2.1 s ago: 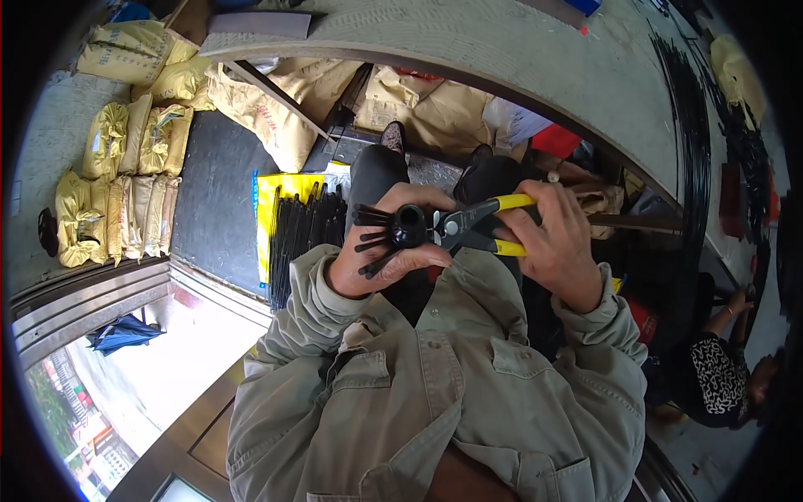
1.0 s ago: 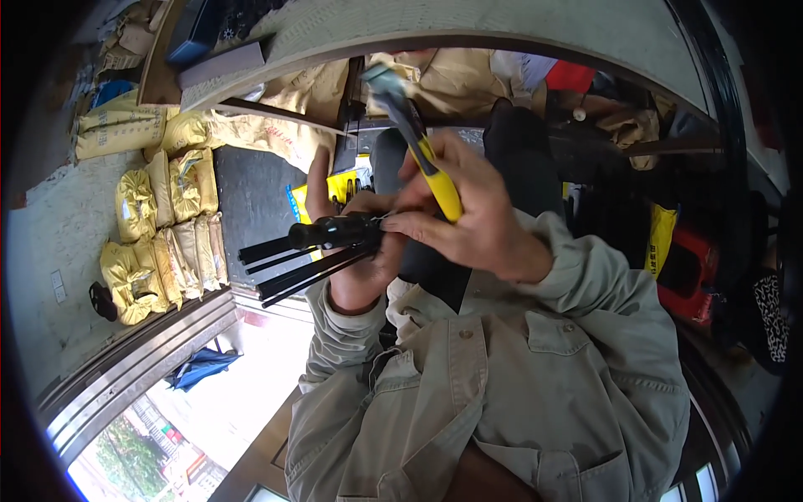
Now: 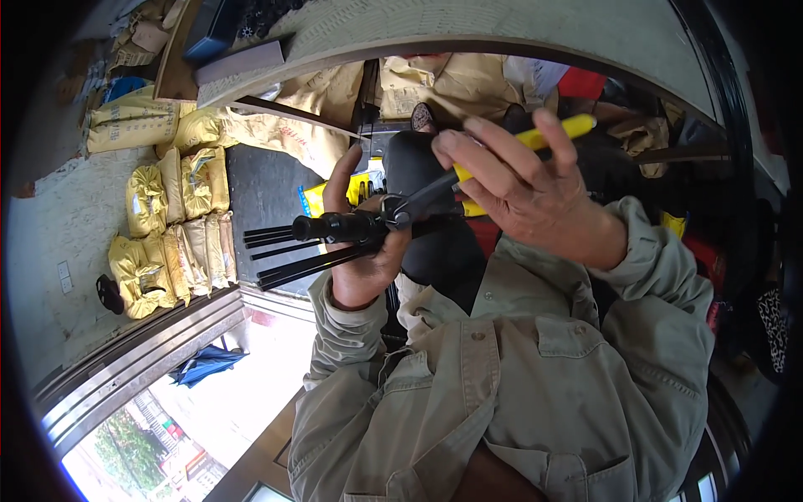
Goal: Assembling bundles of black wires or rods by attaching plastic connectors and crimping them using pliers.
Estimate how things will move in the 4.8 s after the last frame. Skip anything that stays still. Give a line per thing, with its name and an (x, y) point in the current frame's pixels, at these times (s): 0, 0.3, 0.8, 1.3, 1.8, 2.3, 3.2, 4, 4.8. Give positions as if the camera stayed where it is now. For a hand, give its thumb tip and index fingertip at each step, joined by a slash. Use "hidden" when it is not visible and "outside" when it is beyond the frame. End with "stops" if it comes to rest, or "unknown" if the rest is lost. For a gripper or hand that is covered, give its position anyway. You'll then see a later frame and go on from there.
yellow-handled pliers: (458, 182) (484, 242) (490, 247) (471, 195) (491, 220) (461, 191) (465, 181) outside outside
black rod bundle with tubular connector: (341, 238) (355, 268) (356, 261) (351, 224) (382, 169) (343, 168) (342, 190) (382, 172) (356, 169)
left hand: (411, 210)/(346, 152) (432, 271)/(411, 179) (429, 300)/(437, 221) (406, 238)/(406, 178) (344, 198)/(428, 159) (335, 186)/(395, 159) (345, 201)/(384, 166) (370, 172)/(415, 146) (350, 166)/(400, 144)
right hand: (470, 179)/(451, 154) (526, 272)/(490, 223) (547, 285)/(503, 234) (523, 191)/(500, 169) (524, 267)/(524, 281) (477, 219)/(479, 206) (490, 204)/(485, 180) outside outside

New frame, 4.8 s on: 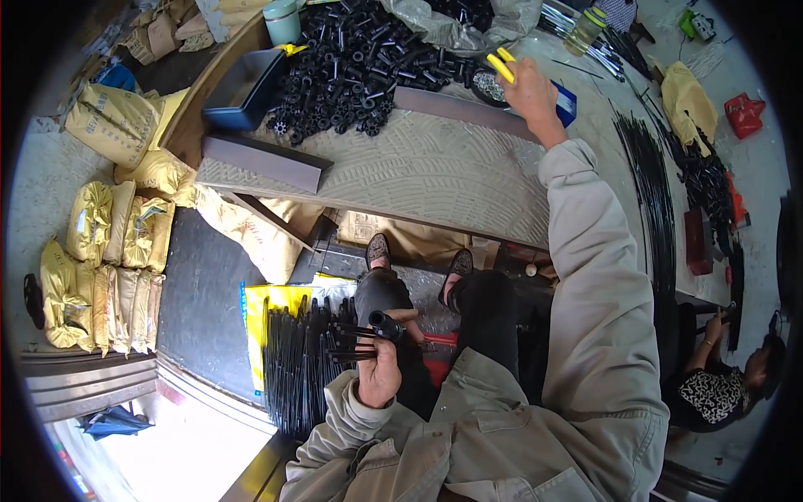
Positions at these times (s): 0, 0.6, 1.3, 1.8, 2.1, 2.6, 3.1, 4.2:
yellow-handled pliers: (497, 63) (520, 319) (546, 332) (515, 361) (548, 358) (548, 367) (503, 350) (477, 367)
black rod bundle with tubular connector: (374, 334) (416, 367) (422, 366) (415, 365) (425, 378) (416, 378) (397, 376) (391, 388)
left hand: (378, 336)/(408, 314) (432, 371)/(439, 332) (431, 376)/(426, 334) (428, 372)/(436, 341) (432, 390)/(435, 350) (421, 391)/(423, 348) (408, 389)/(430, 345) (409, 399)/(420, 345)
right hand: (500, 78)/(508, 70) (475, 370)/(457, 352) (473, 370)/(472, 355) (473, 360)/(483, 351) (468, 388)/(471, 372) (460, 392)/(461, 377) (453, 376)/(454, 360) (512, 349)/(505, 334)

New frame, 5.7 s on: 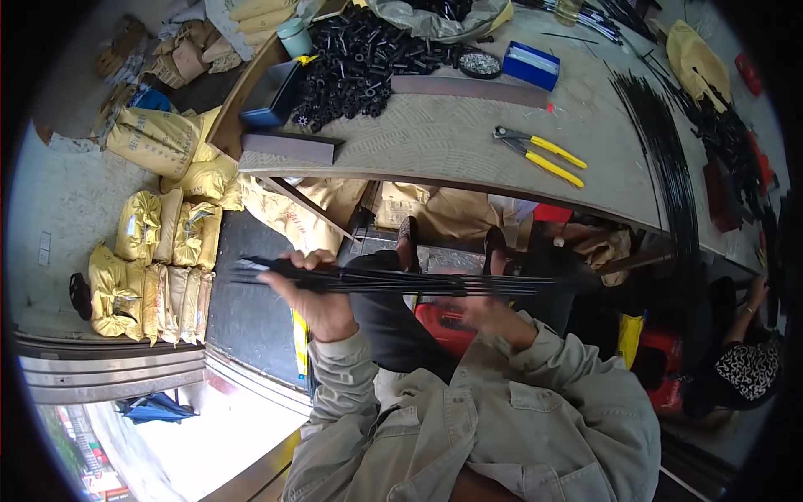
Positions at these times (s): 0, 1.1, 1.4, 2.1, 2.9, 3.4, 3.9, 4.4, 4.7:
black rod bundle with tubular connector: (401, 282) (429, 268) (419, 285) (401, 246) (490, 217) (484, 221) (477, 227) (462, 253) (446, 259)
round black plastic cap: hidden hidden hidden (384, 132) (502, 198) (494, 203) (488, 214) (463, 240) (443, 239)
left hand: (264, 280)/(292, 259) (449, 274)/(433, 241) (429, 296)/(432, 269) (419, 256)/(407, 230) (512, 225)/(500, 209) (489, 236)/(479, 205) (485, 244)/(470, 203) (459, 256)/(451, 229) (436, 254)/(431, 236)
right hand: (446, 329)/(443, 321) (450, 271)/(446, 240) (447, 305)/(435, 274) (388, 129)/(388, 131) (519, 213)/(511, 191) (506, 208)/(504, 197) (494, 225)/(496, 208) (479, 267)/(474, 239) (447, 275)/(462, 250)

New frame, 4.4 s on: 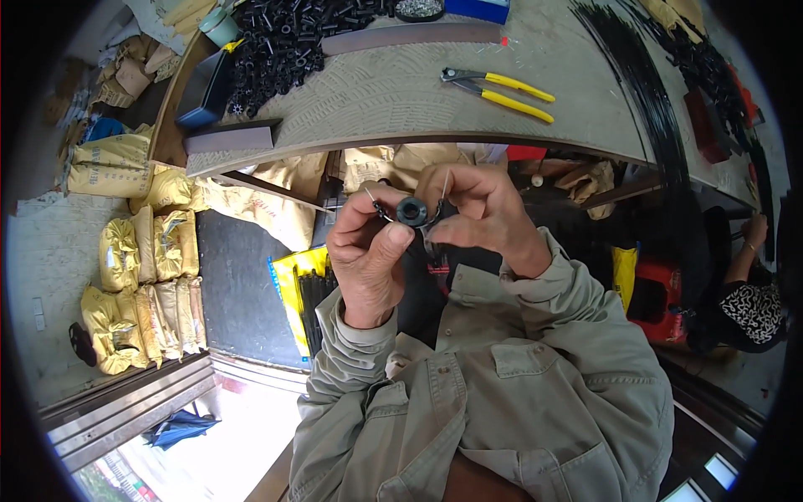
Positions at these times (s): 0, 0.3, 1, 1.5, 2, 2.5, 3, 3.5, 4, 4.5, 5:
yellow-handled pliers: (494, 90) (494, 90) (494, 90) (494, 90) (494, 90) (494, 90) (494, 90) (494, 90) (485, 134) (441, 248) (440, 253)
black rod bundle with tubular connector: (414, 226) (398, 235) (383, 278) (378, 262) (371, 259) (382, 281) (391, 288) (366, 280) (369, 289) (366, 287) (366, 275)
round black plastic cap: (412, 212) (389, 214) (381, 276) (373, 258) (352, 257) (365, 286) (381, 291) (359, 276) (366, 283) (360, 281) (361, 271)
left hand: (408, 232)/(396, 201) (381, 234)/(377, 211) (373, 292)/(377, 266) (368, 269)/(365, 249) (362, 265)/(346, 234) (386, 290)/(366, 254) (417, 313)/(405, 276) (380, 297)/(391, 268) (357, 306)/(396, 280) (349, 297)/(379, 262) (355, 294)/(374, 250)
right hand: (436, 239)/(427, 206) (401, 253)/(415, 221) (406, 296)/(410, 267) (382, 270)/(391, 244) (386, 261)/(386, 234) (397, 274)/(391, 261) (403, 285)/(390, 273) (470, 135)/(475, 119) (485, 175)/(480, 162) (450, 215)/(450, 223) (448, 230)/(449, 236)

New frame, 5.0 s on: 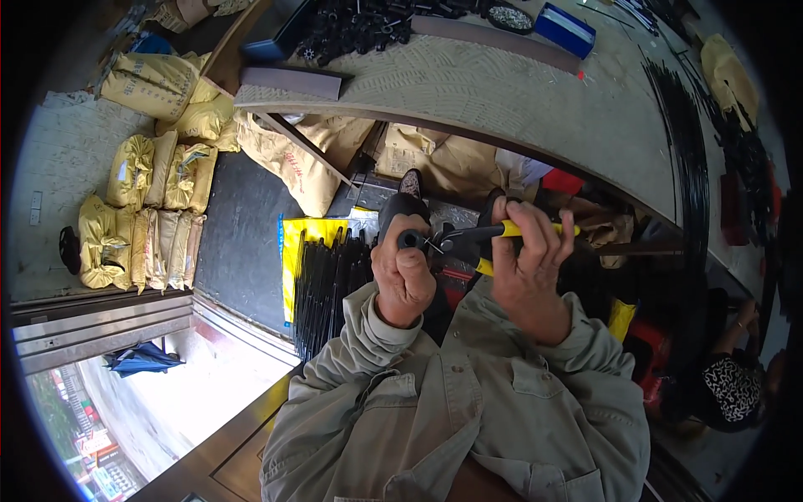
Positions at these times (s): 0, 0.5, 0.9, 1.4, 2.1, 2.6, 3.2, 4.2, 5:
yellow-handled pliers: (492, 243) (510, 302) (520, 308) (514, 300) (504, 212) (515, 12) (513, 4) (519, 199) (543, 221)
black rod bundle with tubular connector: (414, 245) (442, 298) (451, 300) (445, 291) (412, 244) (408, 229) (393, 221) (439, 267) (422, 273)
round black plastic cap: (410, 240) (432, 293) (446, 298) (439, 286) (408, 239) (403, 224) (388, 217) (435, 259) (418, 266)
left hand: (407, 258)/(421, 225) (446, 338)/(473, 264) (461, 338)/(487, 271) (459, 339)/(485, 273) (398, 249)/(431, 212) (388, 229)/(427, 208) (374, 220)/(414, 203) (415, 270)/(454, 242) (403, 286)/(442, 241)
right hand: (497, 227)/(499, 232) (538, 324)/(525, 286) (552, 338)/(523, 283) (561, 335)/(520, 303) (498, 240)/(497, 229) (520, 27)/(526, 21) (519, 20)/(519, 10) (453, 266)/(463, 243) (443, 267)/(447, 258)

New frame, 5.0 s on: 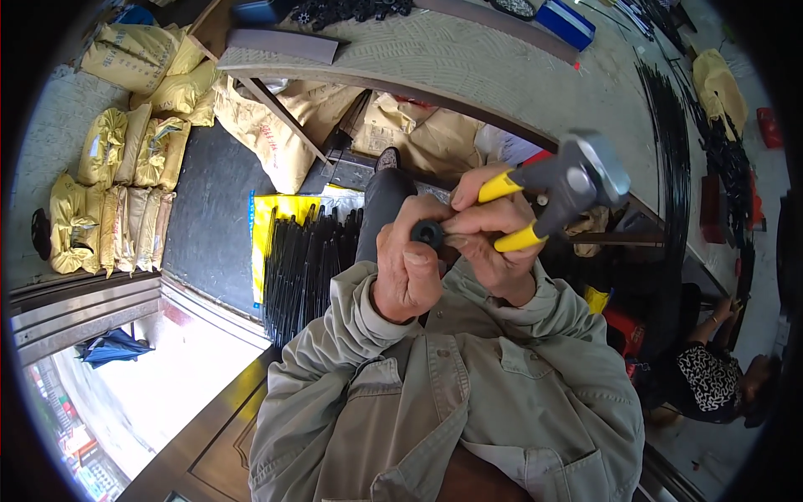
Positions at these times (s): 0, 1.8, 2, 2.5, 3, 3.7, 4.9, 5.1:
yellow-handled pliers: (542, 201) (504, 232) (509, 234) (493, 192) (600, 109) (585, 110) stops
black rod bundle with tubular connector: (430, 242) (410, 235) (415, 237) (374, 206) (223, 234) hidden hidden hidden
round black plastic cap: (427, 235) (403, 226) (410, 230) (367, 197) (217, 228) hidden hidden hidden
bunch of loose thin black rods: hidden hidden hidden hidden hidden (670, 164) (726, 91) (686, 93)
left hand: (417, 253)/(448, 211) (386, 236)/(434, 212) (388, 233)/(437, 217) (351, 203)/(389, 161) (219, 228)/(222, 211) (402, 215)/(394, 191) (418, 246)/(416, 231) (429, 244)/(428, 231)
right hand: (451, 237)/(455, 228) (536, 261)/(525, 246) (543, 256)/(536, 245) (516, 209)/(508, 186) (615, 131)/(621, 115) (655, 160)/(665, 167) (732, 72)/(732, 80) (680, 84)/(682, 92)

